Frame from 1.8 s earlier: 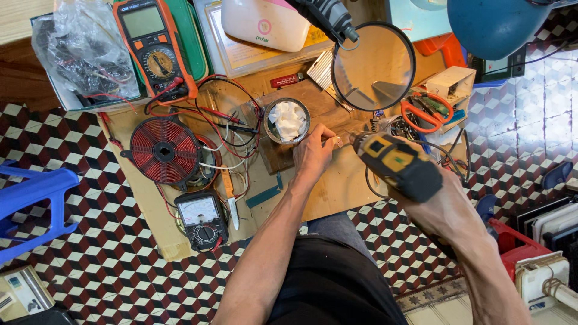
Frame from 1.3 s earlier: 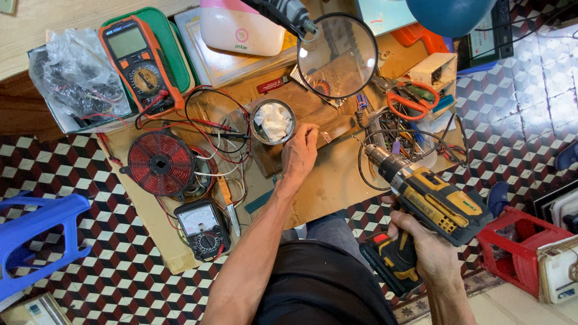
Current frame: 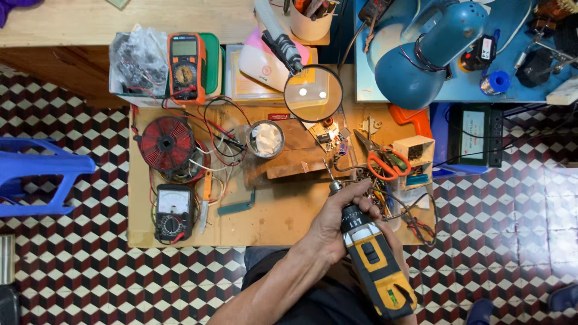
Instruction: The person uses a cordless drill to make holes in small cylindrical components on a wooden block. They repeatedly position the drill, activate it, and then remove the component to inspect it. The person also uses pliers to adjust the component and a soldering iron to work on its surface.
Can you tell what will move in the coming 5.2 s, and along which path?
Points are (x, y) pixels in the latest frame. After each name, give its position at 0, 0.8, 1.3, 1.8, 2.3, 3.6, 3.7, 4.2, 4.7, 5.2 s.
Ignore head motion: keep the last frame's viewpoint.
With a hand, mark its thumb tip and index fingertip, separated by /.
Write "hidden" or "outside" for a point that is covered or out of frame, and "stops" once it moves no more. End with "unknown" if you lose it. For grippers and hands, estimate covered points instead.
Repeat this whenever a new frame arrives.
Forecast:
yellow and black cordless drill: (370, 255) (373, 232) (374, 217) (388, 236) (397, 252) (379, 176) (373, 172) (363, 165) (366, 168) (359, 168)
small metal component: (305, 167) (305, 167) (305, 167) (305, 167) (305, 167) (313, 159) stops
left hand: (365, 183)/(358, 200) (337, 186)/(351, 178) (369, 201)/(359, 182) (357, 177)/(373, 178) (371, 180)/(369, 200) (321, 171)/(305, 153) (322, 168)/(307, 151) (317, 165)/(310, 154) stops
right hand: (362, 243)/(375, 222) (363, 235)/(368, 198) (361, 222)/(370, 183) (369, 233)/(374, 203) (376, 241)/(379, 217) (366, 199)/(367, 189) (360, 193)/(361, 182) (352, 185)/(351, 168) (353, 191)/(355, 177) (349, 191)/(350, 173)

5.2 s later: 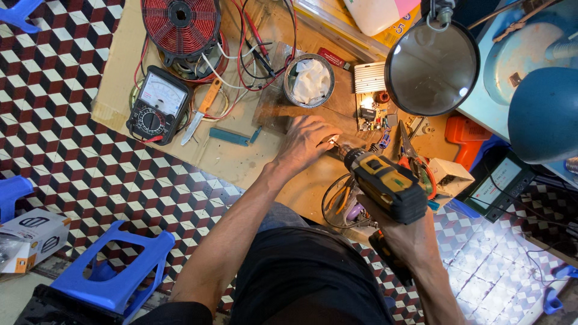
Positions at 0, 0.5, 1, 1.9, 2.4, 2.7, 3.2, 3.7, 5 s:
yellow and black cordless drill: (386, 184) (386, 157) (374, 161) (361, 164) (359, 177) (351, 191) (351, 221) (350, 259) (344, 262)
small metal component: (333, 139) (330, 140) (322, 139) (320, 133) (323, 133) (323, 133) hidden hidden hidden
wooden block: (325, 137) (325, 137) (325, 137) (325, 137) (325, 137) (325, 137) (325, 137) (326, 124) (299, 149)
left hand: (333, 146)/(339, 132) (318, 147)/(311, 135) (318, 137)/(320, 134) (314, 135)/(322, 125) (316, 138)/(316, 133) (317, 138)/(316, 131) (316, 137)/(317, 131) (323, 122)/(320, 118) (291, 149)/(291, 143)
right hand: (361, 203)/(372, 182) (369, 182)/(367, 157) (348, 186)/(355, 172) (331, 175)/(338, 173) (328, 183)/(335, 183) (320, 194)/(325, 192) (320, 215)/(322, 213) (322, 245)/(329, 237) (319, 250)/(321, 241)

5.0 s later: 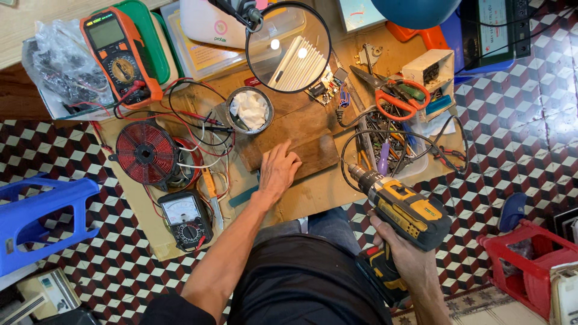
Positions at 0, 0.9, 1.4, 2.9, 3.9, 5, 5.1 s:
yellow and black cordless drill: (405, 210) (406, 214) (413, 212) (347, 159) (337, 153) (323, 160) (322, 159)
small metal component: hidden hidden hidden (308, 137) (307, 139) (319, 144) (320, 144)
wooden block: (305, 157) (301, 137) stops
left hand: (299, 163)/(296, 159) (294, 135)/(291, 133) (307, 144)/(304, 143) (306, 138)/(297, 142) (304, 139)/(302, 138) (314, 143)/(304, 140) (315, 144)/(304, 141)
right hand: (375, 218)/(373, 209) (376, 223)/(375, 218) (380, 224)/(378, 216) (331, 176)/(333, 173) (326, 172)/(333, 162) (321, 176)/(329, 144) (320, 176)/(327, 145)

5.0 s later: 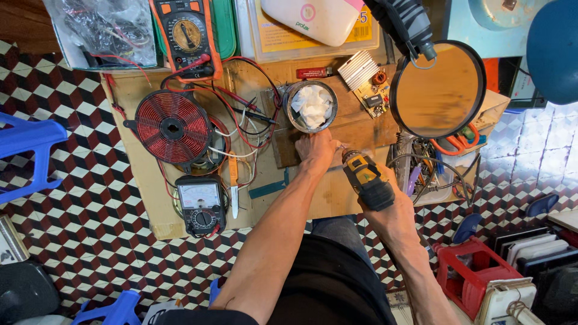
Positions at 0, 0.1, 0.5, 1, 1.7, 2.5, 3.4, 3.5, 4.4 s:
yellow and black cordless drill: (367, 180) (367, 179) (376, 176) (369, 182) (386, 176) stops
right hand: (362, 197)/(376, 165) (361, 197)/(375, 166) (366, 191)/(375, 173) (370, 201)/(378, 165) (370, 191)/(378, 179) (369, 191)/(375, 180) (368, 189)/(376, 175) stops

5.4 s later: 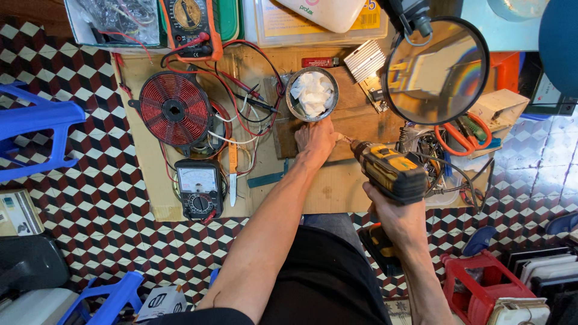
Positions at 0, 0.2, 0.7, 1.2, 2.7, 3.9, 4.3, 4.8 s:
yellow and black cordless drill: (392, 172) (409, 187) (411, 227) (411, 238) (388, 198) (384, 187) (386, 187) (380, 186)
small metal component: (343, 137) (341, 138) (343, 142) hidden (330, 134) stops
left hand: (338, 137)/(328, 127) (335, 137)/(326, 131) (339, 148)/(338, 141) (329, 172)/(343, 147) (326, 138)/(323, 135) stops
right hand: (367, 186)/(372, 184) (381, 199)/(383, 198) (382, 231)/(383, 225) (383, 240)/(385, 233) (365, 204)/(365, 198) (361, 193)/(359, 197) (360, 192)/(359, 194) (356, 192)/(355, 198)

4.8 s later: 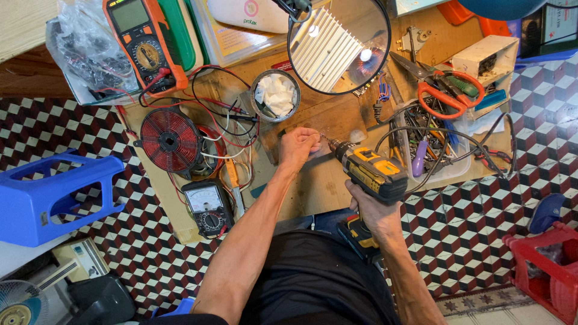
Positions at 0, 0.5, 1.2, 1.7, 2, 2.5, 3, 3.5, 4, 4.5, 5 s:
yellow and black cordless drill: (372, 172) (375, 186) (385, 204) (391, 202) (395, 202) (395, 201) (390, 202) (388, 204) (393, 207) (385, 200) (392, 199)
small metal component: (322, 136) (326, 139) (331, 140) (329, 134) (332, 134) stops
left hand: (318, 135)/(317, 133) (320, 134)/(320, 132) (327, 138)/(327, 135) (325, 134)/(326, 130) (326, 134)/(327, 129) (326, 130)/(327, 126) (325, 129)/(327, 125) (326, 127)/(327, 124) (327, 128)/(328, 125) stops
right hand: (348, 183)/(350, 189) (351, 198)/(355, 193) (360, 213)/(361, 202) (361, 209)/(362, 204) (364, 208)/(364, 203) (361, 211)/(364, 203) (354, 215)/(358, 204) (355, 214)/(358, 208) (359, 216)/(362, 205) stops

